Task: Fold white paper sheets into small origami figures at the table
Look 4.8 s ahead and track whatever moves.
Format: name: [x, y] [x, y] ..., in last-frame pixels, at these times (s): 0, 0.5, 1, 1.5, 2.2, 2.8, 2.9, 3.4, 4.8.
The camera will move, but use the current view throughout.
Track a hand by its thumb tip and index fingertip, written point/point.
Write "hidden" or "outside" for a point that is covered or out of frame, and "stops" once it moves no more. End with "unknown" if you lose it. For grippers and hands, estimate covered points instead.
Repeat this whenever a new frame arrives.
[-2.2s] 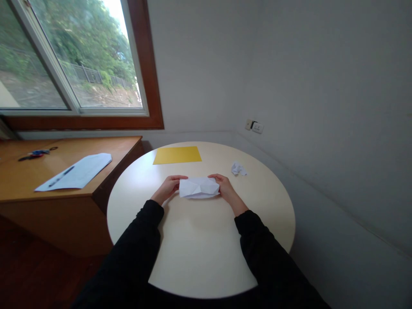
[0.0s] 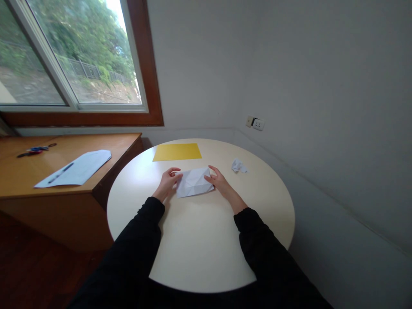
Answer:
creased white paper sheet: [194, 182] [197, 184] [197, 188] [196, 194] [195, 196] [195, 194] [195, 192] [192, 180] [196, 177]
left hand: [184, 174]/[181, 171] [185, 175]/[183, 172] [188, 178]/[190, 179] [191, 184]/[193, 184] [190, 184]/[192, 184] [190, 183]/[191, 183] [189, 182]/[190, 182] [185, 174]/[184, 171] [186, 176]/[189, 174]
right hand: [205, 177]/[208, 166] [206, 178]/[210, 169] [206, 179]/[207, 171] [203, 182]/[203, 175] [203, 183]/[204, 182] [206, 178]/[205, 173] [207, 177]/[206, 172] [203, 176]/[203, 170] [205, 177]/[202, 176]

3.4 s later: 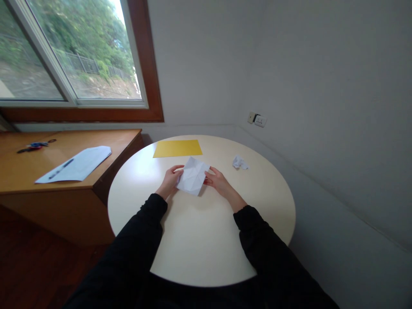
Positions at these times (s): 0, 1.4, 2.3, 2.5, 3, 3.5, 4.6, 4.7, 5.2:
creased white paper sheet: [192, 176] [197, 173] [200, 174] [196, 164] [196, 170] [194, 176] [195, 188] stops
left hand: [186, 171]/[185, 167] [187, 172]/[190, 170] [189, 175]/[192, 173] [188, 171]/[189, 171] [186, 167]/[187, 170] [188, 169]/[189, 170] [188, 177]/[193, 177] stops
right hand: [204, 172]/[204, 167] [206, 173]/[203, 172] [206, 173]/[204, 171] [204, 172]/[205, 172] [202, 172]/[203, 175] [202, 172]/[201, 171] [208, 171]/[206, 167] stops

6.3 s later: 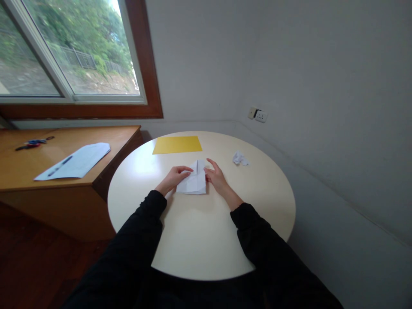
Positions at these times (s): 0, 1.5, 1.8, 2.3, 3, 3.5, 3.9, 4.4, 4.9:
creased white paper sheet: [194, 179] [194, 166] [193, 165] [195, 166] [196, 167] [198, 167] [195, 166] [191, 167] [190, 167]
left hand: [191, 174]/[193, 172] [188, 168]/[188, 165] [188, 168]/[188, 166] [192, 168]/[193, 171] [193, 171]/[192, 169] [193, 172]/[193, 167] [189, 170]/[190, 165] [186, 166]/[186, 164] [185, 165]/[184, 164]
right hand: [204, 169]/[206, 159] [193, 179]/[190, 175] [194, 174]/[192, 175] [199, 169]/[200, 172] [201, 169]/[206, 162] [202, 170]/[208, 161] [199, 172]/[203, 166] [199, 173]/[198, 169] [198, 174]/[196, 166]

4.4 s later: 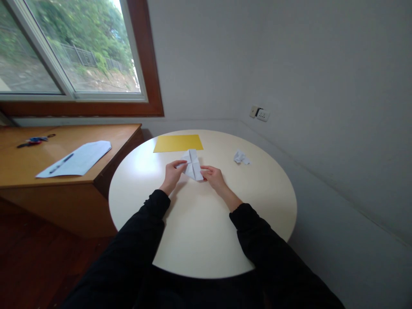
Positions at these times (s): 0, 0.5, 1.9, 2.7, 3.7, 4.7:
left hand: [187, 164]/[187, 162] [186, 163]/[185, 162] [187, 166]/[186, 164] [187, 166]/[187, 165] [192, 169]/[191, 162] [196, 172]/[192, 160]
right hand: [200, 172]/[199, 168] [200, 173]/[197, 165] [196, 178]/[193, 171] [190, 181]/[189, 180] [194, 175]/[195, 173] [203, 168]/[207, 162]

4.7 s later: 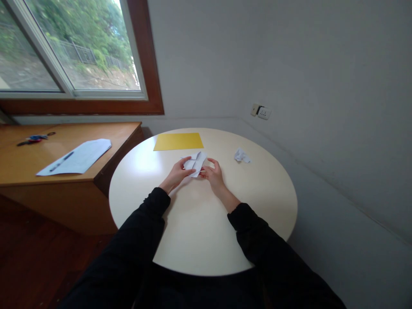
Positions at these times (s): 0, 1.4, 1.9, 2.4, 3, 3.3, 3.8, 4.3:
creased white paper sheet: [195, 164] [205, 171] [204, 172] [201, 171] stops
left hand: [196, 170]/[192, 157] [204, 180]/[204, 163] [204, 179]/[203, 162] [199, 177]/[200, 163] [195, 175]/[198, 163] [194, 175]/[198, 163] [194, 175]/[199, 165] [191, 172]/[198, 167]
right hand: [203, 166]/[207, 160] [215, 162]/[213, 159] [214, 160]/[211, 160] [213, 162]/[211, 161] [210, 167]/[208, 164] stops

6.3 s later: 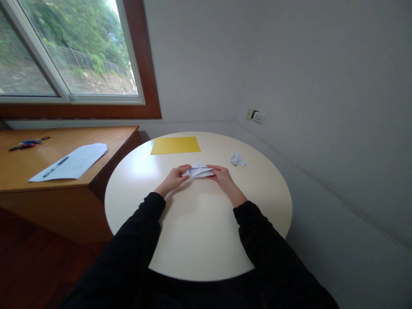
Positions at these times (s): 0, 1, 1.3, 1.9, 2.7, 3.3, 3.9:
left hand: [191, 177]/[194, 168] [183, 172]/[186, 174] [185, 175]/[189, 174] [190, 170]/[190, 168] [188, 168]/[186, 169] stops

